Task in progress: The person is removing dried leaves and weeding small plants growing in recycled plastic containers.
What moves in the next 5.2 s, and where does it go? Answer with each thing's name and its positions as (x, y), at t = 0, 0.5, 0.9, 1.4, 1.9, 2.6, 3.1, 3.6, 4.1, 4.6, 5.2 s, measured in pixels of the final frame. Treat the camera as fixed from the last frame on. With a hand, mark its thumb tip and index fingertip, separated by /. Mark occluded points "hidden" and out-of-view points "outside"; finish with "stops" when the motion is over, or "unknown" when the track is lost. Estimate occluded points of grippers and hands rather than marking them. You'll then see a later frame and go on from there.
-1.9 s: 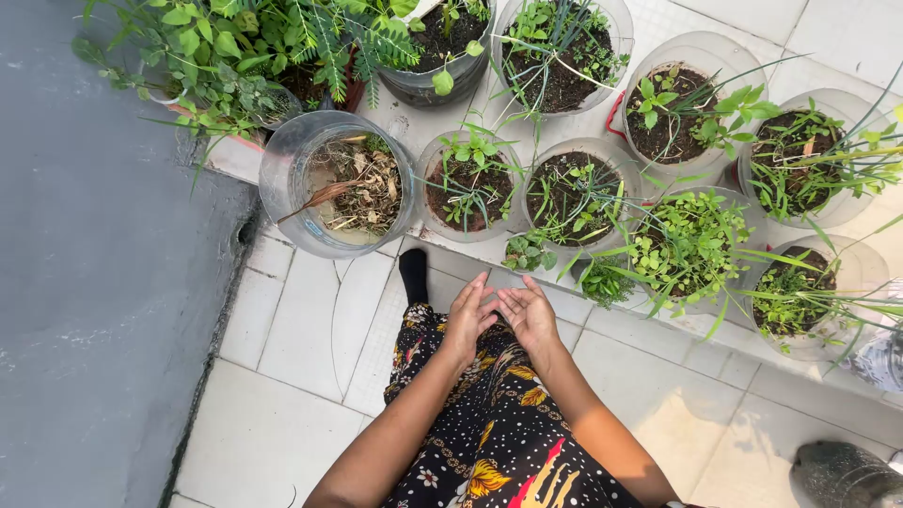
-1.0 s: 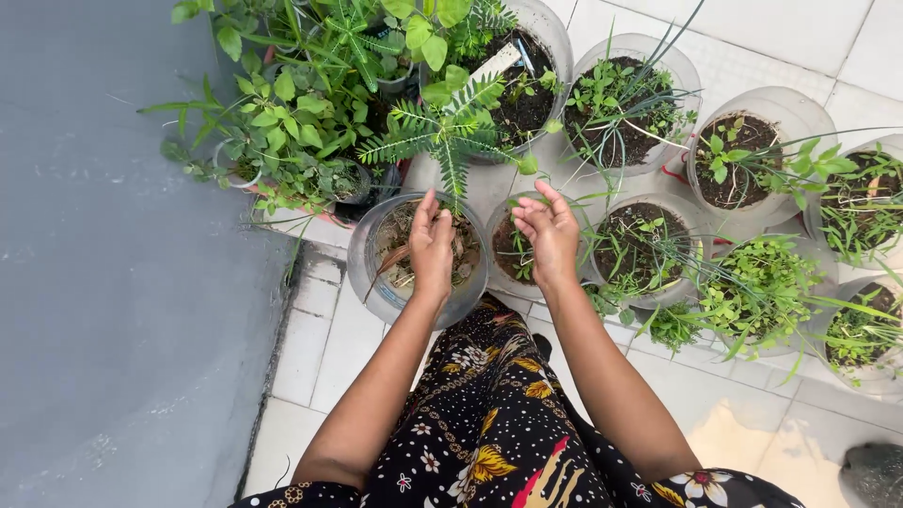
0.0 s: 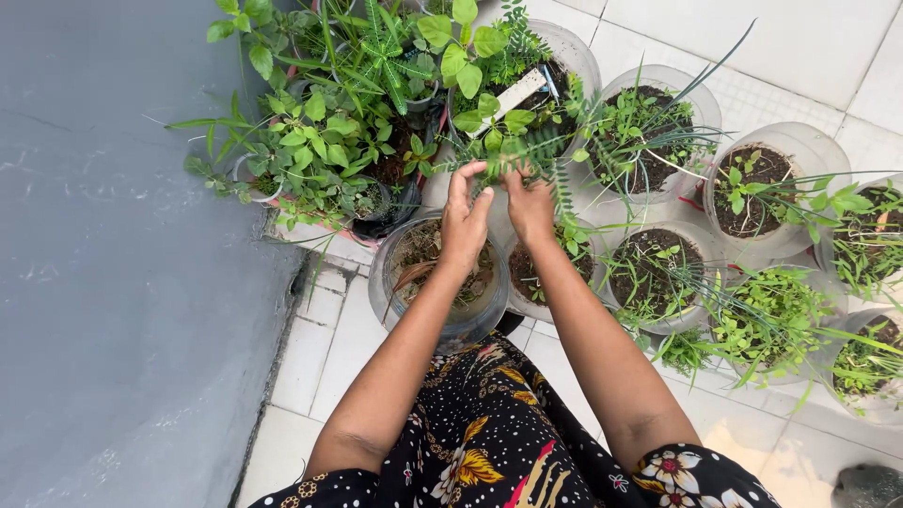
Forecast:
weed stem with feathery leaves: (529, 148) (554, 131) (553, 128) (550, 125) (552, 119) (545, 106) (544, 103) (557, 104) (516, 113) (458, 114) (487, 91)
left hand: (491, 192)/(483, 164) (501, 185)/(491, 157) (500, 174)/(505, 157) (496, 174)/(502, 158) (500, 168)/(503, 159) (503, 165)/(508, 145) (499, 163)/(506, 148) (508, 156)/(510, 152) (497, 149)/(494, 153) (497, 152)/(500, 149) (513, 112)/(516, 106)
right hand: (508, 168)/(505, 170) (519, 155)/(510, 156) (516, 155)/(509, 156) (517, 153)/(507, 155) (520, 148)/(509, 151) (516, 140)/(513, 142) (515, 141)/(510, 142) (526, 137)/(520, 135) (527, 147)/(526, 135) (511, 179)/(511, 164) (526, 139)/(522, 127)

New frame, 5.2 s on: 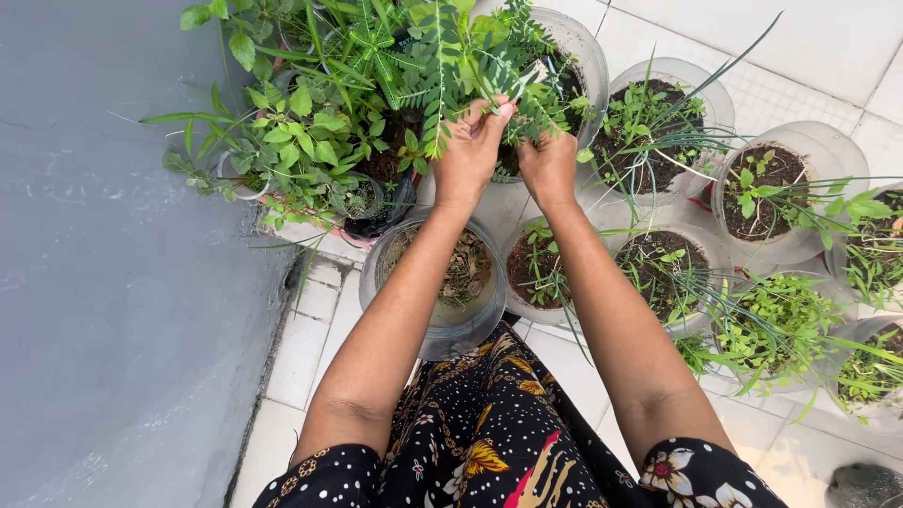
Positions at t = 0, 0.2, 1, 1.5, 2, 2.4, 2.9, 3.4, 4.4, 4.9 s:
weed stem with feathery leaves: (477, 85) (479, 90) (486, 93) (477, 96) (455, 94) (400, 143) (387, 191) (408, 230) (428, 242) (423, 270)
left hand: (506, 107)/(510, 101) (509, 127)/(503, 127) (521, 130)/(525, 122) (503, 140)/(509, 128) (498, 141)/(505, 136) (458, 191)/(464, 176) (422, 247)/(428, 239) (425, 273)/(428, 277) (432, 271)/(433, 277) (425, 301)/(419, 307)
right hand: (521, 134)/(517, 121) (532, 139)/(530, 137) (528, 153)/(533, 146) (522, 164)/(527, 154) (528, 162)/(530, 159) (498, 216)/(496, 204) (444, 283)/(444, 274) (441, 306)/(445, 295) (452, 293)/(456, 288) (437, 277)/(440, 275)

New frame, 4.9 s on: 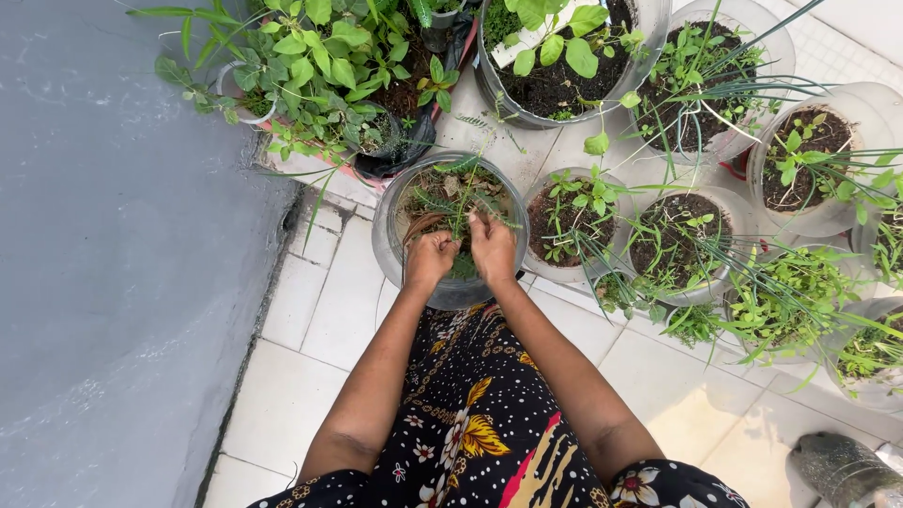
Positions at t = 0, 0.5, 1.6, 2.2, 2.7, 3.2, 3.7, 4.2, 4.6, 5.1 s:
weed stem with feathery leaves: (460, 209) (464, 208) (462, 217) (450, 250) (455, 265) (444, 258) stops
left hand: (458, 243)/(451, 249) (458, 272)/(455, 266) (453, 271)/(450, 269) (454, 231)/(441, 240) (471, 221)/(465, 224) (508, 221)/(509, 216) (607, 244)/(606, 238) (630, 233)/(635, 221) (635, 223)/(642, 207) (634, 230)/(643, 202)
right hand: (472, 217)/(476, 216) (482, 243)/(473, 211) (480, 246)/(477, 218) (484, 236)/(487, 216) (495, 234)/(501, 217) (528, 235)/(534, 218) (636, 240)/(647, 228) (668, 241)/(678, 227) (691, 233)/(699, 218) (676, 219)/(674, 203)

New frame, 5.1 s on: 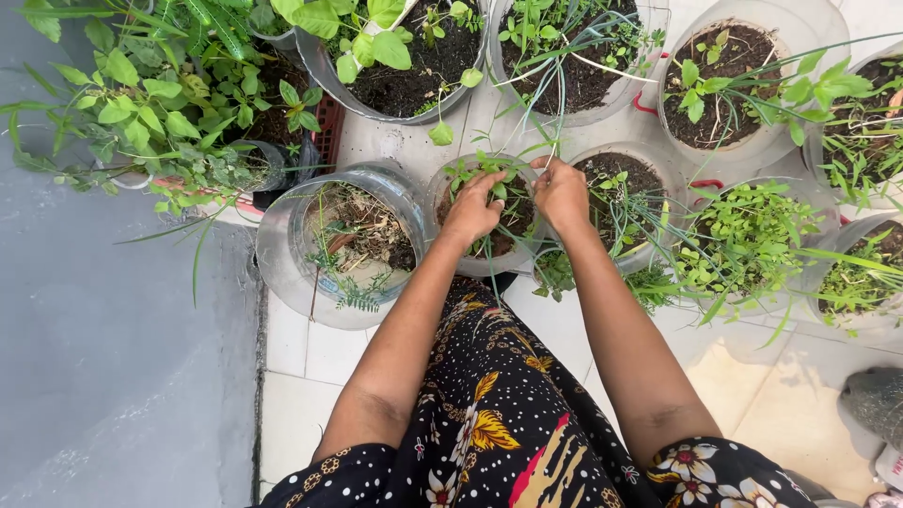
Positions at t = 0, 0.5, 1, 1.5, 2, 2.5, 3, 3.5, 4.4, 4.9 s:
thin grassy weed: (515, 161) (515, 161) (515, 161) (515, 161) (515, 161) (515, 161) (515, 161) (515, 161) (515, 161) (531, 174)
left hand: (501, 204)/(503, 172) (498, 210)/(502, 189) (485, 199)/(490, 187) (480, 198)/(480, 177) (480, 203)/(483, 184) (478, 210)/(493, 165) (485, 208)/(498, 158) (493, 203)/(498, 154) (492, 195)/(498, 157) (491, 191)/(495, 157)
right hand: (541, 181)/(534, 165) (514, 186)/(508, 164) (515, 188)/(509, 167) (520, 186)/(517, 179) (513, 189)/(509, 173) (516, 198)/(513, 183) (511, 200)/(514, 171) (508, 196)/(514, 178) (516, 202)/(523, 173) (519, 207)/(516, 187)

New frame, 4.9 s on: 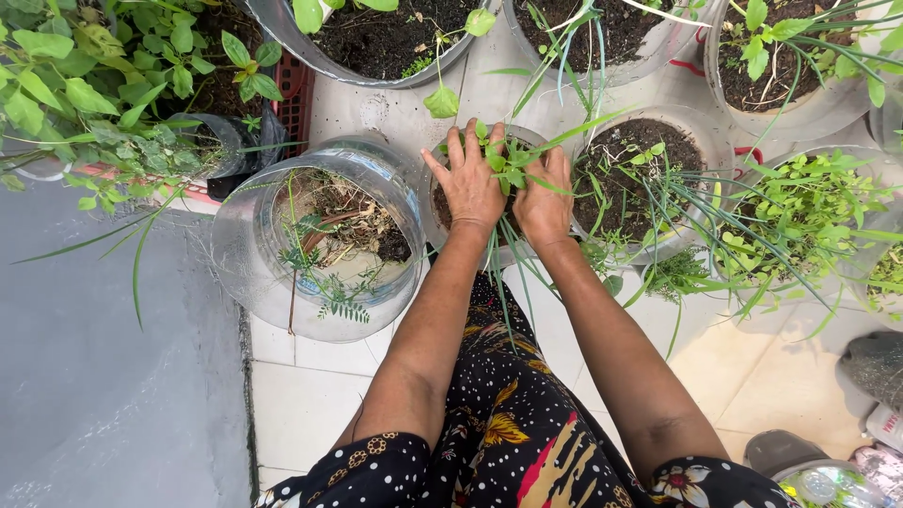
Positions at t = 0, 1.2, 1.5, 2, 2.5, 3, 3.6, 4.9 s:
thin grassy weed: (547, 150) (550, 152) (548, 157) (548, 144) (548, 146) (545, 153) (511, 143) (361, 214)
left hand: (493, 167)/(498, 124) (499, 163)/(503, 159) (498, 165)/(502, 160) (506, 173)/(501, 164) (504, 170)/(507, 166) (503, 171)/(497, 164) (480, 186)/(491, 149) (334, 270)/(322, 246)
right hand: (527, 185)/(524, 161) (517, 186)/(521, 176) (522, 180)/(524, 179) (522, 164)/(523, 166) (526, 169)/(529, 171) (523, 162)/(528, 164) (510, 177)/(511, 179) (360, 290)/(360, 280)

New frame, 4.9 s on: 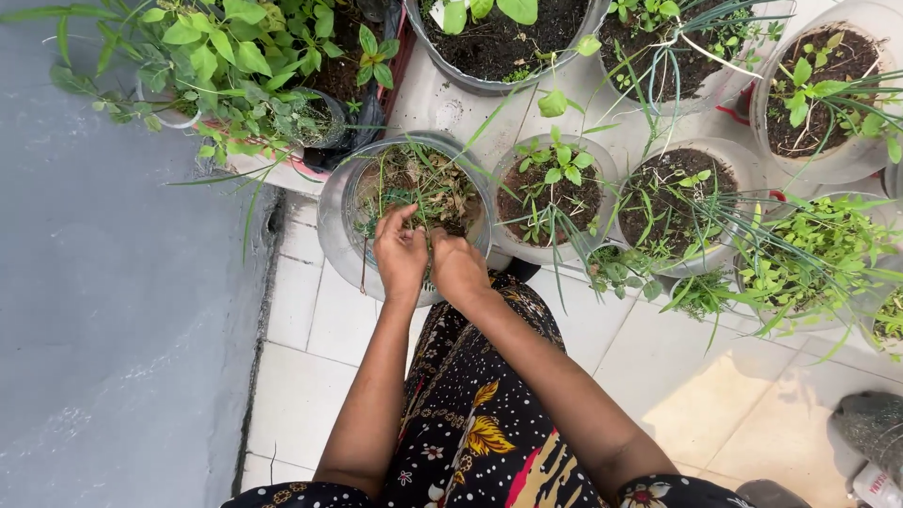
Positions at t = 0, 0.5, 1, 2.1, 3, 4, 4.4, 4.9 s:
thin grassy weed: (440, 190) (422, 209) (420, 198) stops
left hand: (419, 230)/(415, 206) (406, 235)/(401, 210) (472, 178)/(471, 156) (591, 178)/(587, 173) (582, 172)/(610, 129) (589, 151)/(607, 129) (583, 166)/(593, 134) (582, 171)/(600, 133)
right hand: (438, 252)/(438, 244) (434, 252)/(438, 235) (506, 188)/(517, 162) (613, 152)/(608, 132) (592, 165)/(602, 155) (592, 178)/(598, 175) stops

